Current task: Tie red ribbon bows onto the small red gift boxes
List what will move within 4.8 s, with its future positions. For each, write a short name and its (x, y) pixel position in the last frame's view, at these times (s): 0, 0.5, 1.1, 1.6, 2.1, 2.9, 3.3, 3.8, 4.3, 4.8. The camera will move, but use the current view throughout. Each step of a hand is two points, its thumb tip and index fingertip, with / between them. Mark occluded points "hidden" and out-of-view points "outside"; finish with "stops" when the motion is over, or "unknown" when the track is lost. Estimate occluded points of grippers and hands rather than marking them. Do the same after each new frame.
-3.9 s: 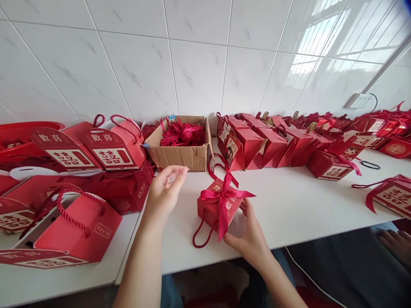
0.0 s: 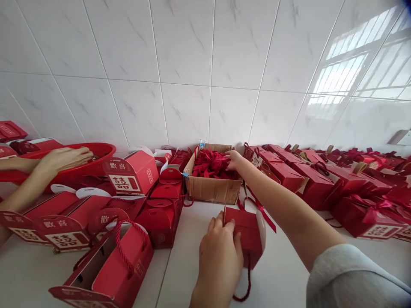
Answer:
small red gift box with rope handles: (243, 235) (242, 235) (247, 234) (246, 231) (246, 234) (255, 240) (256, 240) (258, 244) (251, 244) (252, 246)
red satin ribbon: hidden (270, 94) (329, 258) (319, 258) (321, 257) (322, 259) (320, 261) (303, 248) (296, 223) (284, 242)
left hand: (233, 232)/(236, 223) (238, 233)/(236, 224) (245, 226)/(240, 210) (244, 228)/(255, 220) (247, 231)/(259, 230) (268, 230)/(265, 221) (268, 223)/(266, 234) (266, 216)/(265, 222) (250, 230)/(253, 226) (246, 230)/(252, 232)
right hand: (221, 146)/(220, 148) (332, 66)/(295, 67) (331, 202)/(323, 201) (285, 220)/(278, 219) (289, 225)/(282, 225) (284, 230)/(284, 222) (282, 227)/(278, 216) (276, 216)/(270, 220) (284, 189)/(279, 194) (251, 214)/(256, 219)

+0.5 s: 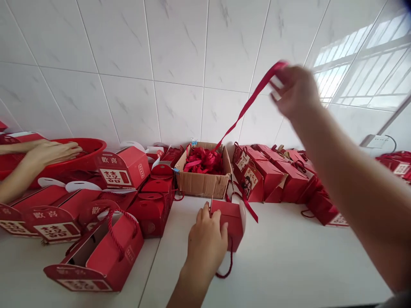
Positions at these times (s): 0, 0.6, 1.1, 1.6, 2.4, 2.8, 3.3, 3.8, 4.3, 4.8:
small red gift box with rope handles: (226, 224) (233, 222) (234, 219) (233, 223) (240, 227) (240, 227) (242, 230) (235, 232) stops
red satin ribbon: (252, 99) (292, 237) (287, 240) (288, 239) (288, 239) (286, 241) (273, 231) (267, 209) (259, 228) (259, 227)
left hand: (221, 222)/(221, 215) (228, 215)/(225, 202) (227, 217)/(238, 211) (230, 220)/(240, 219) (247, 218)/(245, 211) (247, 211)/(245, 221) (245, 206)/(244, 211) (232, 218)/(235, 215) (229, 219)/(234, 221) (223, 219)/(223, 206)
right hand: (301, 79)/(271, 78) (297, 193)/(291, 192) (262, 210)/(257, 210) (264, 214)/(259, 214) (260, 217)/(261, 212) (258, 214)/(257, 206) (253, 206)/(249, 210) (258, 181)/(255, 186) (233, 204)/(237, 209) (231, 212)/(236, 214)

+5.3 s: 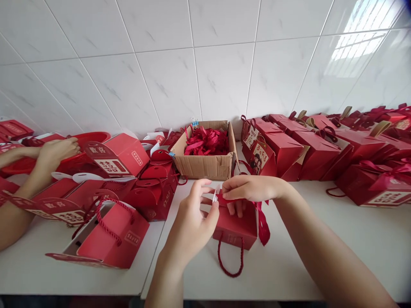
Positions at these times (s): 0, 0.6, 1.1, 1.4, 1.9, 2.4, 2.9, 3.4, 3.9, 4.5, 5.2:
red satin ribbon: (259, 218) (259, 214) (225, 198) (217, 199) (226, 203) (242, 215) (253, 227) (245, 225) (244, 229) (240, 168) (246, 153)
left hand: (217, 201)/(214, 185) (215, 190)/(217, 199) (189, 177)/(192, 184) (172, 175)/(174, 178) (146, 155)/(150, 162) (132, 123)/(135, 141) (169, 86)/(169, 108) (202, 111)/(194, 110) (206, 110)/(176, 115) (260, 122)/(253, 117) (255, 117)/(237, 127)
right hand: (225, 200)/(232, 204) (221, 200)/(227, 204) (222, 182)/(228, 193) (271, 178)/(277, 203) (268, 190)/(267, 197) (326, 157)/(311, 163) (296, 138)/(282, 146) (297, 125)/(281, 141) (296, 123)/(295, 147) (242, 138)/(236, 145) (244, 132)/(248, 158)

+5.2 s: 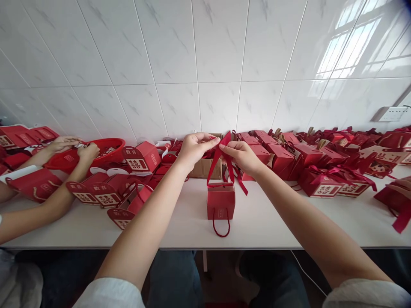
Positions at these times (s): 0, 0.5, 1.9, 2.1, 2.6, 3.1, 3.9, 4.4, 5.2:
red satin ribbon: (221, 154) (219, 156) (220, 161) (221, 169) (225, 184) (226, 185) (226, 185) (223, 186) (222, 191)
left hand: (223, 140)/(218, 143) (224, 135)/(217, 137) (213, 160)/(217, 157) (205, 165)/(207, 166) (207, 186)/(201, 184) (216, 193)/(212, 183) (207, 177)/(203, 181) (196, 181)/(189, 186) (203, 196)/(192, 193)
right hand: (219, 145)/(222, 157) (221, 150)/(221, 157) (230, 161)/(222, 161) (241, 166)/(236, 168) (249, 186)/(245, 190) (238, 183)/(236, 187) (243, 182)/(243, 187) (243, 185)/(250, 191) (249, 189)/(257, 195)

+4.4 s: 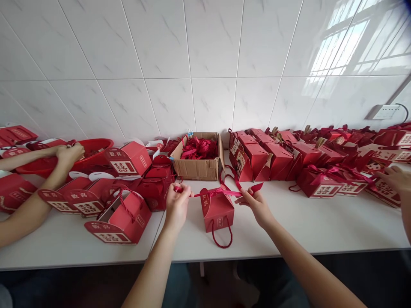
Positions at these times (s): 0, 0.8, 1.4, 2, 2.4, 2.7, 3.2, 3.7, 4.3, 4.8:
red satin ribbon: (220, 191) (219, 196) (218, 197) (229, 194) (222, 200) (224, 202) (224, 200) (222, 196) stops
left hand: (190, 186)/(181, 192) (198, 202)/(185, 199) (198, 207)/(184, 204) (219, 207)/(218, 195) (217, 205)/(218, 194) (216, 204)/(218, 196) (218, 207)/(217, 199) (207, 198)/(203, 189) (196, 209)/(187, 188) (213, 198)/(211, 199)
right hand: (242, 188)/(249, 195) (248, 193)/(257, 199) (249, 196)/(257, 202) (231, 207)/(227, 188) (220, 210)/(216, 189) (220, 215)/(215, 191) (220, 214)/(221, 199) (233, 196)/(231, 184) (260, 181)/(264, 177) (218, 199)/(213, 193)

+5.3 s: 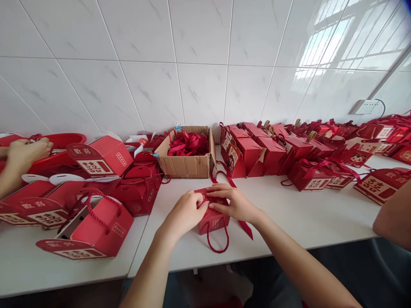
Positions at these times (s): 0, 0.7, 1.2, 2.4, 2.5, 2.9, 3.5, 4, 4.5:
left hand: (206, 200)/(198, 211) (206, 194)/(200, 208) (206, 193)/(198, 205) (205, 195)/(197, 204) (204, 195)/(196, 204) (203, 195)/(194, 204) (199, 196)/(188, 209) (191, 177)/(186, 189) (187, 143)/(190, 146)
right hand: (210, 206)/(203, 197) (208, 202)/(205, 193) (222, 195)/(228, 203) (222, 192)/(227, 205) (223, 192)/(227, 204) (225, 193)/(226, 203) (231, 191)/(235, 201) (239, 189)/(231, 185) (250, 160)/(252, 159)

